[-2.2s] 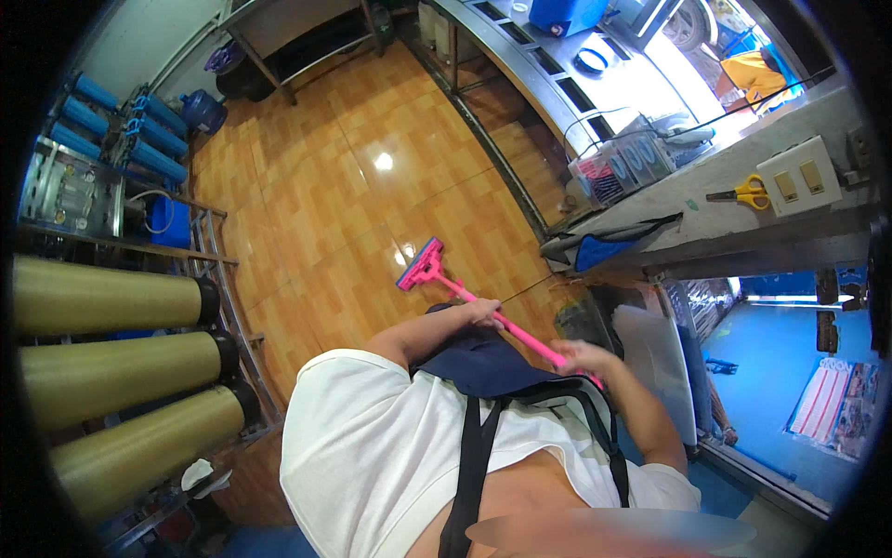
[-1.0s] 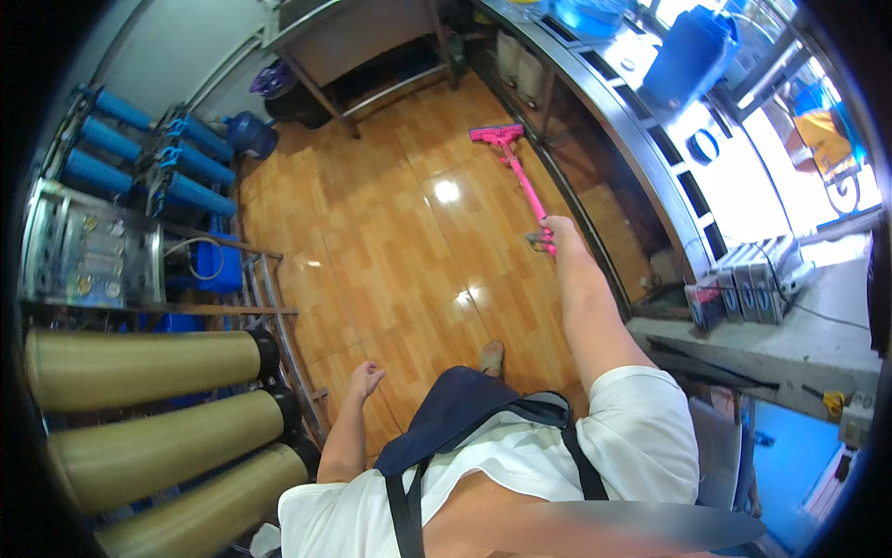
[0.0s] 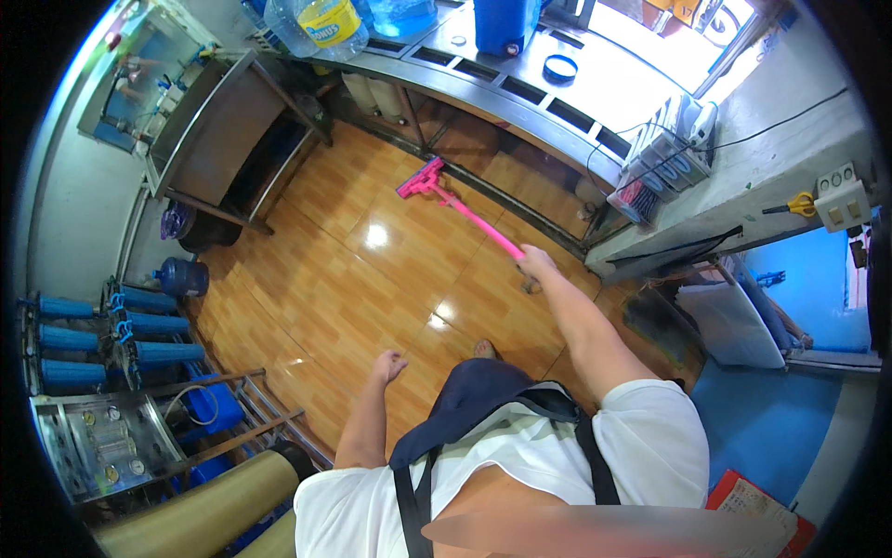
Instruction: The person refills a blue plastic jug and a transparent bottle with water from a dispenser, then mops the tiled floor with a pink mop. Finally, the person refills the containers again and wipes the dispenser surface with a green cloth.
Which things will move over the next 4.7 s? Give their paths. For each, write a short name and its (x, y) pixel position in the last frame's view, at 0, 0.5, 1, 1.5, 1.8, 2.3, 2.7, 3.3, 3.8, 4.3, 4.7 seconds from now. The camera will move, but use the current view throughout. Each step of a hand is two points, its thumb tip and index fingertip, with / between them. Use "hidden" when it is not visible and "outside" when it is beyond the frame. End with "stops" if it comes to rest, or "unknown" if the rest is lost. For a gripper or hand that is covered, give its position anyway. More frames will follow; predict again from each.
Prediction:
pink mop: (470, 215) (582, 316) (687, 460) (720, 478) (730, 473) (730, 460) (730, 460) hidden hidden hidden hidden
left hand: (406, 361)/(397, 354) (432, 402)/(422, 396) (511, 378)/(503, 363) (512, 371)/(504, 355) (517, 371)/(509, 355) (522, 377)/(520, 358) (444, 362)/(443, 353) (404, 325)/(393, 331) (401, 257)/(392, 262) (299, 234)/(292, 236) (228, 146)/(217, 143)
right hand: (516, 262)/(522, 266) (629, 372)/(630, 363) (722, 496)/(728, 490) (753, 490)/(753, 492) (764, 485)/(763, 487) (729, 458)/(741, 449) (546, 351)/(535, 339) (552, 238)/(561, 242) (484, 178)/(484, 175) (376, 144)/(379, 141) (345, 107)/(344, 102)

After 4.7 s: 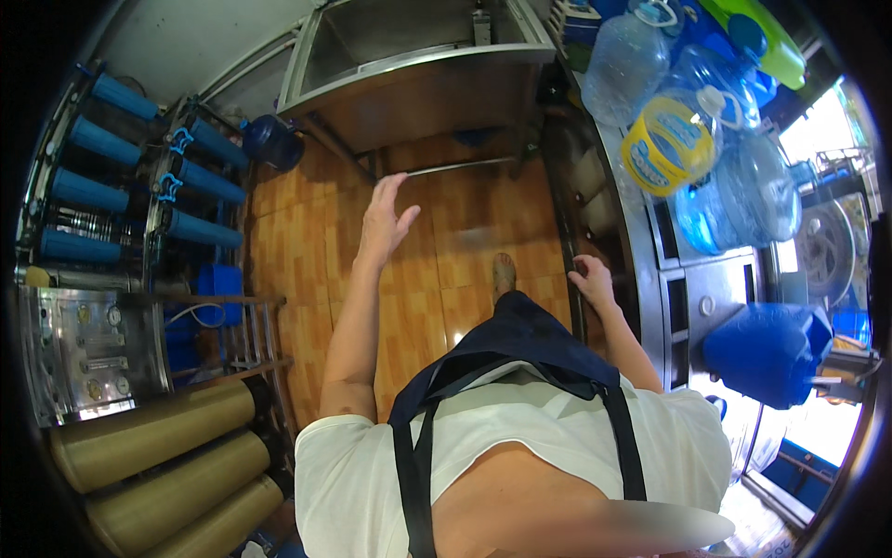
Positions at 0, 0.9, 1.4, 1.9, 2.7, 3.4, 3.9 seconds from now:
left hand: (416, 208)/(404, 181) (347, 28)/(337, 11) outside outside outside outside/(319, 5) outside/(353, 4)
right hand: (572, 274)/(576, 260) (417, 18)/(425, 2) outside outside (416, 58)/(433, 61) (464, 7)/outside (425, 33)/(419, 1)

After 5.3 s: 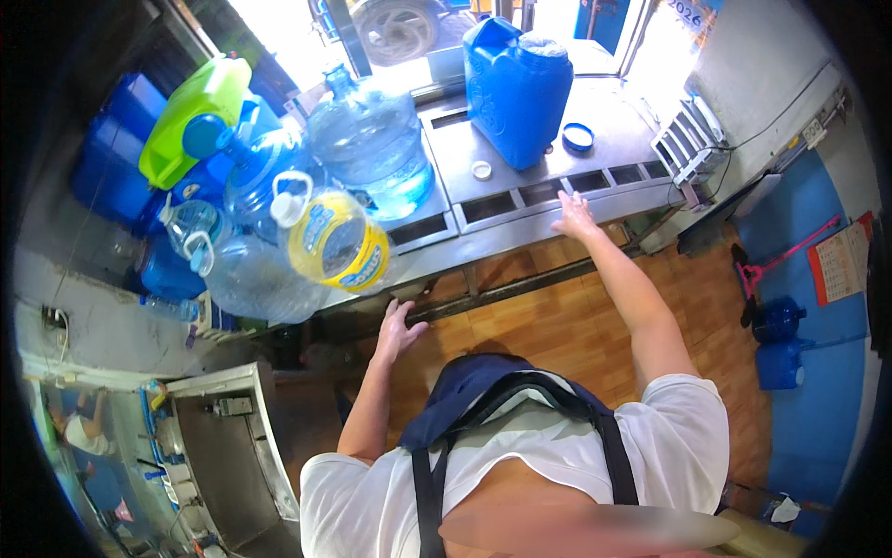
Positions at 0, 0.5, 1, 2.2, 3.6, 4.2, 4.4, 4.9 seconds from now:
blue screw lid: (577, 138) (577, 138) (577, 138) (575, 154) (526, 166) (552, 140) stops
left hand: (424, 324)/(409, 300) (542, 145)/(491, 112) (535, 155)/(518, 137) (566, 184)/(557, 174) (494, 175)/(511, 164) unknown
right hand: (553, 224)/(560, 190) (578, 118)/(576, 101) (510, 91)/(497, 83) (574, 173)/(573, 131) (535, 200)/(512, 143) (559, 183)/(535, 136) (564, 177)/(541, 132) (567, 171)/(542, 129)

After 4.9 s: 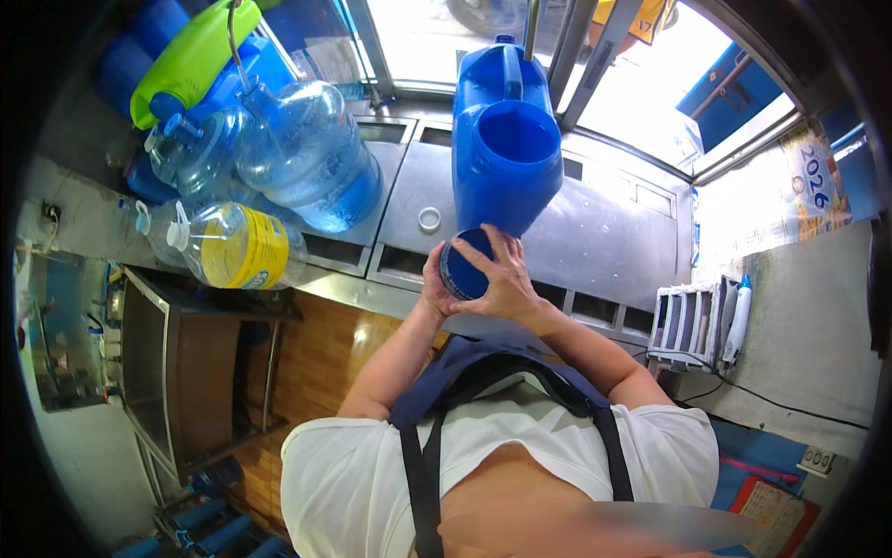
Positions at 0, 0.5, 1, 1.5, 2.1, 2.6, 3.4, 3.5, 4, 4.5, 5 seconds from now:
blue screw lid: (467, 264) (470, 267) (523, 235) (531, 242) (536, 257) (621, 235) (622, 256) (623, 256) (642, 232) (534, 111) (480, 121)
translucent inner lid: hidden hidden (513, 241) (522, 245) (516, 258) (490, 247) (513, 128) (515, 129) (522, 134) (499, 135) hidden
left hand: (440, 240)/(479, 236) (422, 239)/(483, 236) (442, 226)/(493, 227) (546, 295)/(513, 212) (527, 292)/(519, 223) (490, 269)/(484, 259) (531, 171)/(505, 153) (528, 171)/(500, 151) (541, 168)/(507, 97) (516, 195)/(451, 90) (508, 214)/(462, 126)
right hand: (460, 306)/(458, 243) (462, 313)/(460, 250) (537, 248)/(512, 212) (550, 228)/(523, 213) (549, 241)/(528, 227) (604, 238)/(635, 204) (602, 252)/(627, 233) (604, 252)/(626, 235) (638, 230)/(639, 206) (529, 167)/(519, 91) (520, 178)/(479, 126)

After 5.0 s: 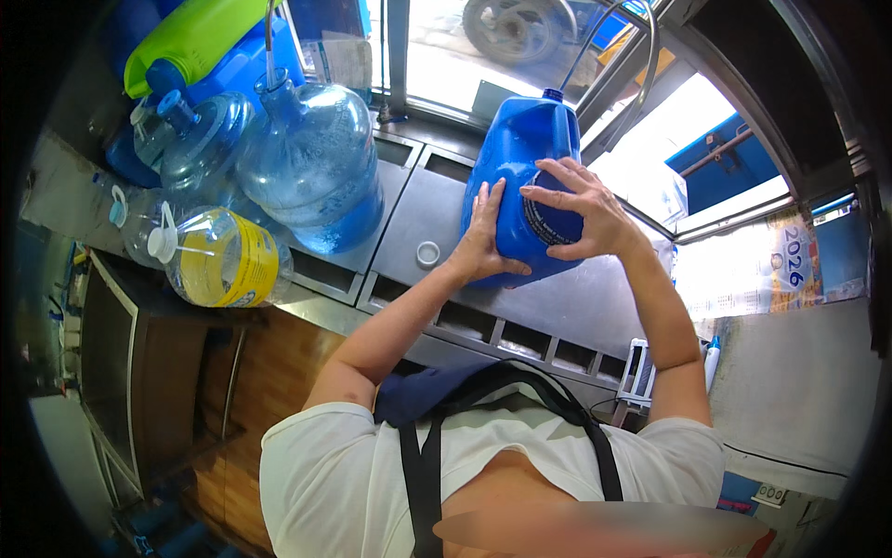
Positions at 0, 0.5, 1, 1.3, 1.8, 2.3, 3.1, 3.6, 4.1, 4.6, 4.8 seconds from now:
blue plastic jug: (520, 191) (524, 190) (524, 190) (524, 190) (524, 190) (524, 190) (528, 189) (549, 198) (602, 236) (638, 229) (647, 228)
blue screw lid: (556, 208) (563, 210) (564, 208) (570, 206) (579, 206) (585, 202) (557, 195) (608, 223) (641, 255) (677, 244) (679, 245)
left hand: (527, 275)/(497, 178) (579, 274)/(527, 182) (508, 164)/(472, 99) (575, 192)/(529, 144) (569, 177)/(527, 136) (601, 212)/(558, 157) (500, 283)/(470, 191) (540, 295)/(485, 231) (555, 312)/(536, 242) (580, 311)/(582, 236) (604, 299)/(600, 226)
right hand: (553, 248)/(528, 192) (578, 196)/(604, 207) (605, 221)/(604, 214) (585, 184)/(574, 168) (613, 218)/(596, 192) (608, 204)/(591, 178) (514, 212)/(538, 167) (584, 256)/(572, 201) (606, 290)/(634, 242) (649, 255)/(676, 240) (677, 239)/(696, 238)

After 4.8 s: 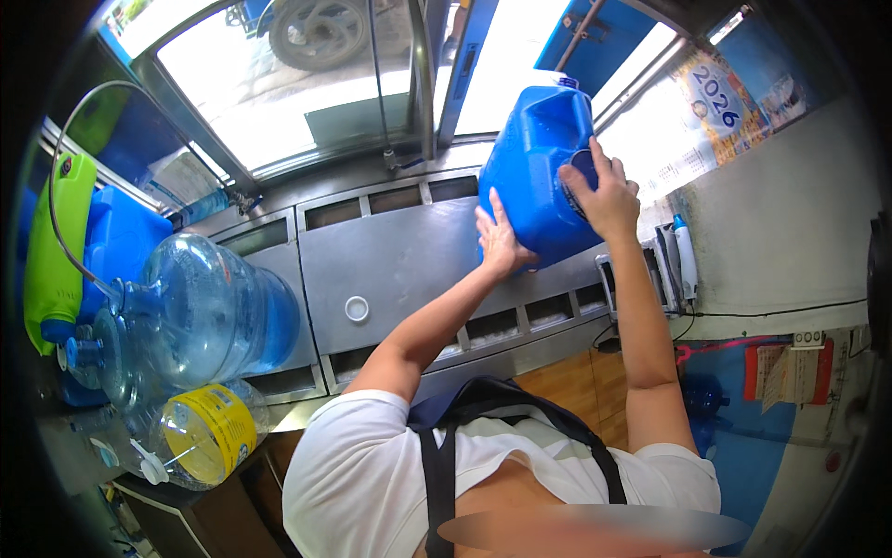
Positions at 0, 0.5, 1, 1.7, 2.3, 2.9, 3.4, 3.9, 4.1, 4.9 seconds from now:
blue plastic jug: (541, 179) (564, 176) (579, 157) (548, 89) (562, 103) (562, 103) (562, 103) (562, 103) (562, 103) hidden
blue screw lid: (587, 181) (618, 191) (621, 185) (589, 56) (589, 56) (589, 56) hidden hidden hidden hidden
clear bottle with yellow label: (209, 435) (209, 435) (209, 435) (209, 435) (206, 427) (335, 394) (440, 281) (428, 257) (429, 258) (431, 249)
white bottle cap: (153, 470) (153, 470) (153, 470) (153, 470) (153, 466) (310, 408) (511, 173) (490, 259) stops
left hand: (541, 256)/(496, 189) (607, 227)/(615, 152) (603, 230)/(617, 177) (446, 268)/(431, 239) (164, 436)/(161, 486) (341, 376)/(296, 369) (462, 254)/(409, 226) (458, 260)/(388, 224) (467, 271)/(381, 234) (466, 267)/(381, 232)
right hand: (583, 163)/(603, 145) (664, 171)/(627, 142) (532, 263)/(591, 248) (523, 124)/(583, 128) (452, 242)/(445, 233) (342, 406)/(314, 402) (500, 186)/(496, 165) (453, 227)/(461, 212) (436, 147)/(434, 164) (435, 119)/(422, 148)

